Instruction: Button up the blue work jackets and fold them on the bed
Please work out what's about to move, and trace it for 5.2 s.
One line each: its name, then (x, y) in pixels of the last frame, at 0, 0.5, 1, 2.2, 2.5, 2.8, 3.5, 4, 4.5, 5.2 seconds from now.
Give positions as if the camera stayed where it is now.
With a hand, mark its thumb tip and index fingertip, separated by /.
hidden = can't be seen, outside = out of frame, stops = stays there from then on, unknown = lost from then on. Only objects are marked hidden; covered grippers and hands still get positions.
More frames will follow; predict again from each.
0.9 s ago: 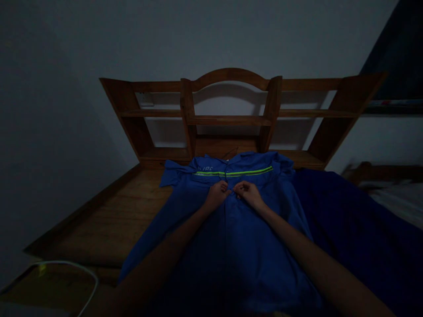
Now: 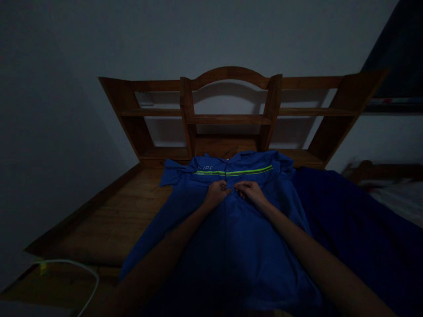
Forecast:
blue work jacket with neon stripes: (226, 225) (226, 225) (226, 225) (226, 224) (226, 224) (226, 224) (227, 233) (221, 227) (227, 213) (226, 213)
left hand: (231, 190)/(228, 189) (229, 190)/(228, 191) (231, 188)/(229, 187) (230, 188)/(228, 187) (230, 188)/(228, 187) (230, 188)/(228, 187) (186, 186)/(177, 184) (171, 180)/(169, 178) (176, 170)/(178, 166) (222, 191)/(226, 193)
right hand: (236, 187)/(235, 188) (233, 190)/(235, 188) (234, 192)/(235, 187) (234, 191)/(235, 187) (234, 191)/(235, 187) (234, 191)/(235, 187) (288, 187)/(293, 186) (296, 167)/(294, 167) (282, 166)/(285, 158) (236, 195)/(229, 195)

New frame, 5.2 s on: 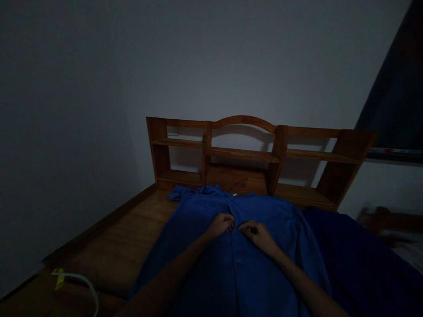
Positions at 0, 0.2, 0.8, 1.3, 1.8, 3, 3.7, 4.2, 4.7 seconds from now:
left hand: (230, 223)/(234, 226) (232, 225)/(236, 223) (229, 223)/(232, 222) (234, 225)/(238, 222) (239, 222)/(238, 223) (236, 225)/(233, 220) stops

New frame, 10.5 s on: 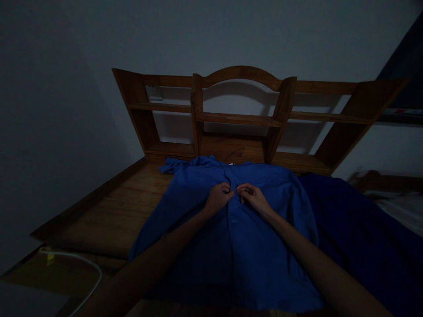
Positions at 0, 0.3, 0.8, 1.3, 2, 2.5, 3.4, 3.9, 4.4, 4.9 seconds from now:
left hand: (234, 191)/(231, 191) (234, 192)/(231, 191) (234, 192)/(231, 192) (234, 192)/(231, 192) (234, 189)/(230, 200) (228, 222)/(236, 222) (227, 228)/(230, 225) (228, 226)/(229, 223) (231, 225)/(230, 226) (229, 225)/(227, 226)
right hand: (240, 192)/(238, 190) (239, 192)/(238, 190) (239, 192)/(238, 189) (240, 192)/(238, 190) (232, 238)/(233, 229) (247, 232)/(236, 226) (239, 228)/(234, 227) stops

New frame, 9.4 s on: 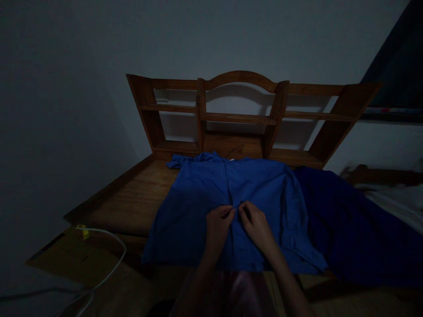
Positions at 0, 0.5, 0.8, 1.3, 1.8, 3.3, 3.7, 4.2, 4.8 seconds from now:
left hand: (234, 210)/(236, 209) (235, 207)/(237, 210) (221, 223)/(226, 223) (230, 240)/(246, 264) unknown
right hand: (243, 209)/(239, 211) (242, 207)/(239, 211) (242, 217)/(239, 216) (249, 264)/(242, 249) (254, 262)/(248, 248) (252, 256)/(248, 256) (248, 255)/(247, 254) (250, 260)/(247, 260) (244, 259)/(241, 260)

